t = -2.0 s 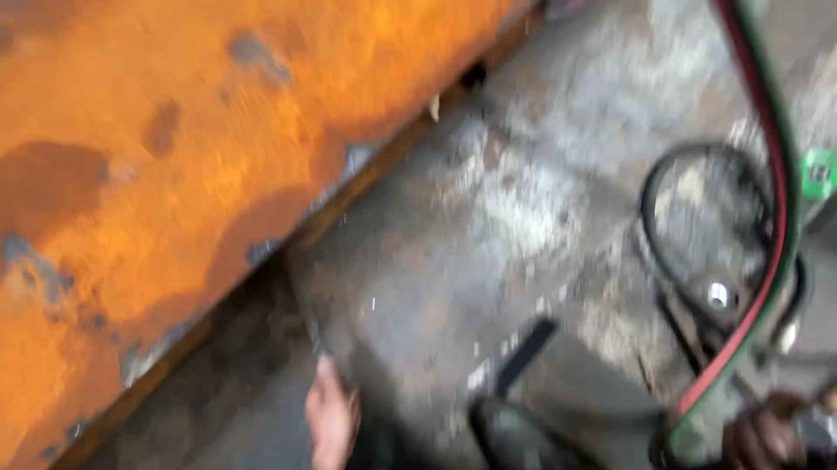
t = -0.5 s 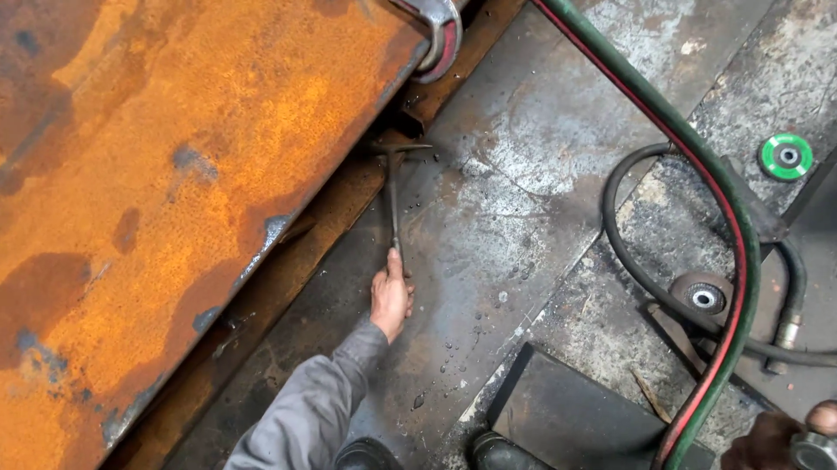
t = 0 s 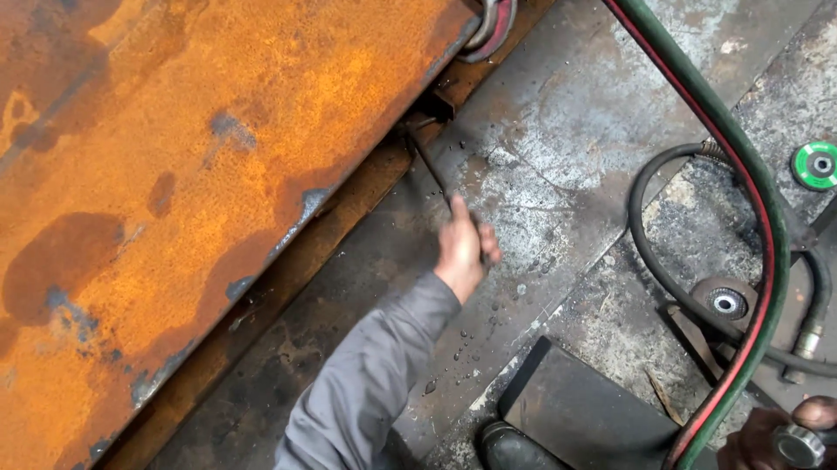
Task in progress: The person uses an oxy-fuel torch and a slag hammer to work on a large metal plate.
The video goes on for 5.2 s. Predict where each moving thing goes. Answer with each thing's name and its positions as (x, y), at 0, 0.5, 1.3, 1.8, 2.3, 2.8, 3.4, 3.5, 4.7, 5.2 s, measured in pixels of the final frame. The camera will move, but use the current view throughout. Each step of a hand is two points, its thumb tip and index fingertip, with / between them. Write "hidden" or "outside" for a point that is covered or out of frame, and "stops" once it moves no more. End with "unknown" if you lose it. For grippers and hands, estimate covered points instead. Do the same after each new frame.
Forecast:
slag hammer: (435, 176) (401, 219) (437, 232) (527, 237) (432, 309) (223, 465) outside hidden hidden hidden
green and red twin gas hose: hidden (741, 153) (760, 156) (711, 93) outside outside hidden hidden hidden hidden
left hand: (455, 196)/(474, 222) (423, 228)/(429, 239) (435, 272)/(434, 289) (475, 313)/(462, 315) unknown

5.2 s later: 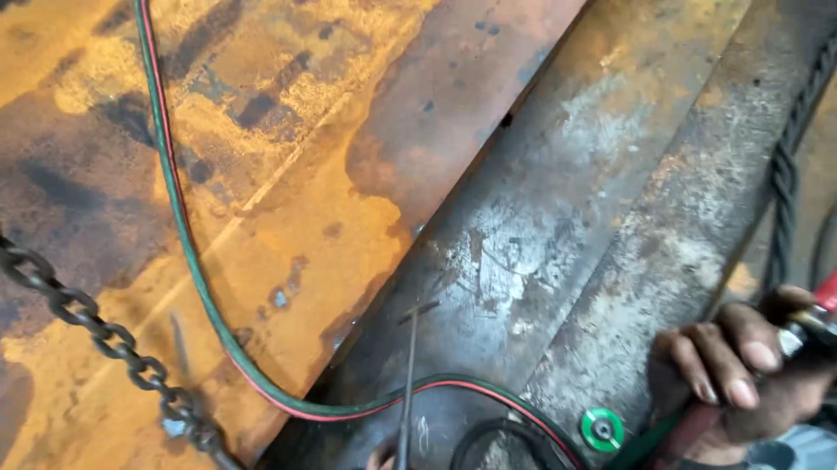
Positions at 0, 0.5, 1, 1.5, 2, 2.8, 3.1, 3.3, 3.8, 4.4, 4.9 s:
slag hammer: hidden outside outside outside outside outside outside outside outside outside (239, 419)
red-handled oxy-fuel torch: (824, 298) (780, 364) (806, 412) (801, 417) (698, 389) (635, 446) (642, 449) (596, 453) (487, 427) (475, 400) (454, 401)
green and red twin gas hose: (235, 352) (316, 433) (319, 443) (321, 426) (305, 416) outside outside (172, 439) stops
right hand: (831, 338)/(787, 313) (801, 378)/(775, 373) outside/(790, 429) outside/(756, 416) (716, 404)/(674, 396) outside outside outside (518, 463)/outside (517, 454)/outside (349, 284)/(357, 259)

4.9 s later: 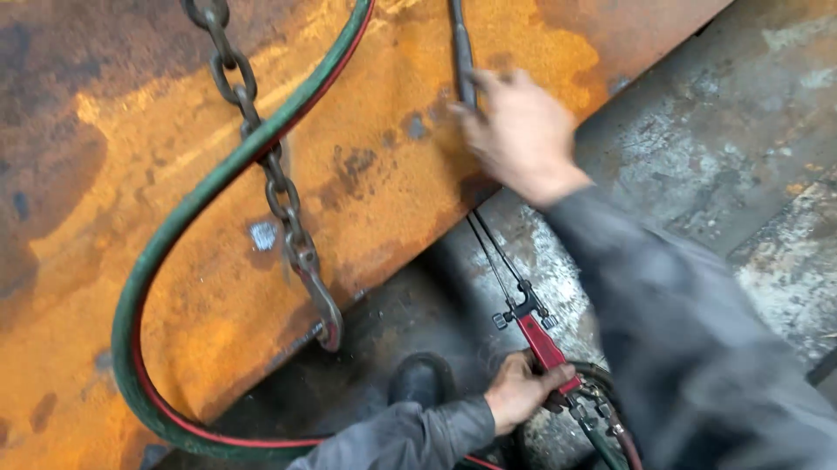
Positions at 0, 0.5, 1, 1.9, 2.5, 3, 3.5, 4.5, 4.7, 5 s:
slag hammer: hidden (613, 87) (649, 229) (652, 143) (625, 171) (613, 154) (587, 156) (697, 342) stops
red-handled oxy-fuel torch: (541, 346) (525, 324) (518, 319) (514, 304) (519, 310) (519, 299) (518, 298) (560, 330) (577, 367) (594, 395)
left hand: (569, 367)/(570, 368) (550, 351)/(549, 358) (541, 336)/(540, 342) (536, 323)/(534, 333) (542, 320)/(538, 327) (540, 317)/(538, 327) (538, 316)/(536, 325) (579, 351)/(571, 356) (590, 379)/(575, 390) (530, 370)/(507, 361)
right hand: (455, 115)/(476, 76) (606, 139)/(631, 113) (630, 294)/(630, 296) (565, 190)/(578, 200) (583, 217)/(600, 223) (559, 195)/(573, 195) (544, 189)/(556, 192) (598, 409)/(600, 372) (611, 445)/(613, 388) (617, 456)/(623, 407)

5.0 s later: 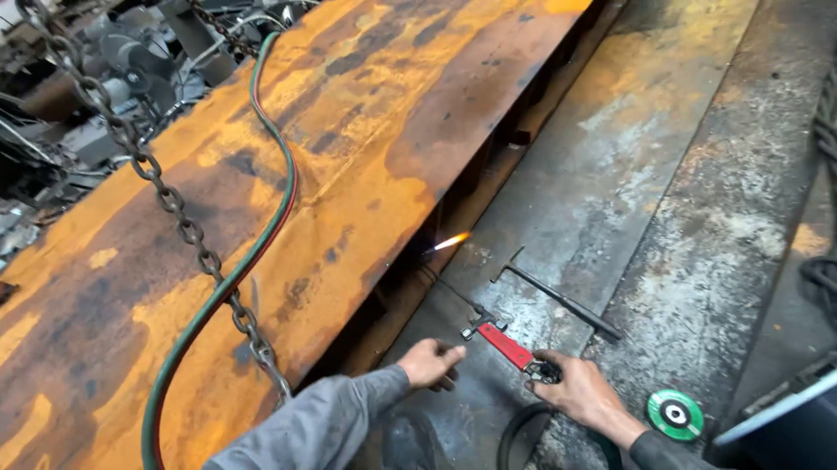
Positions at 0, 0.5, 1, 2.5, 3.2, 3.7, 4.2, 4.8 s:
red-handled oxy-fuel torch: (505, 346) (492, 352) (461, 314) (459, 271) stops
left hand: (463, 348)/(458, 356) (453, 333)/(450, 331) (433, 306)/(436, 307) (432, 261)/(437, 264) stops
right hand: (531, 385)/(537, 353) (518, 393)/(526, 359) (482, 339)/(489, 314) (473, 292)/(484, 276) stops

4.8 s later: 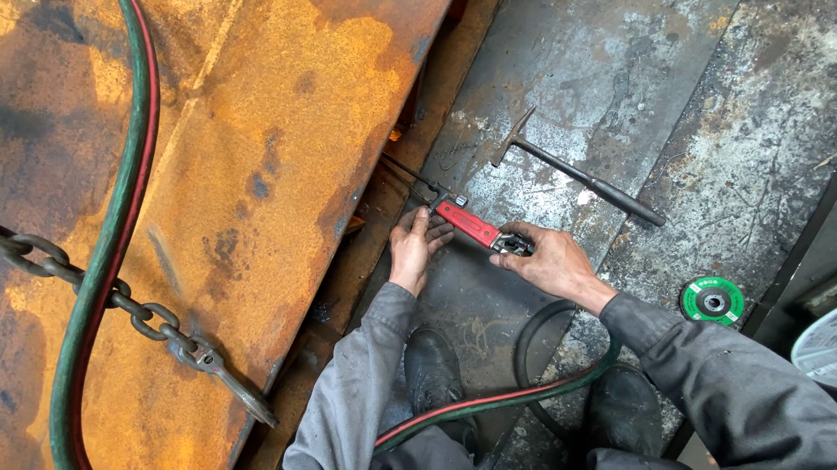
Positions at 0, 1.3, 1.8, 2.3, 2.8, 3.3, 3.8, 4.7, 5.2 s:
left hand: (421, 209)/(428, 208) (418, 211)/(425, 208) (417, 210)/(425, 208) (416, 210)/(423, 208) (419, 211)/(425, 208) (419, 211)/(423, 209) (418, 211)/(424, 209) (451, 203)/(462, 216) (450, 204)/(456, 217)

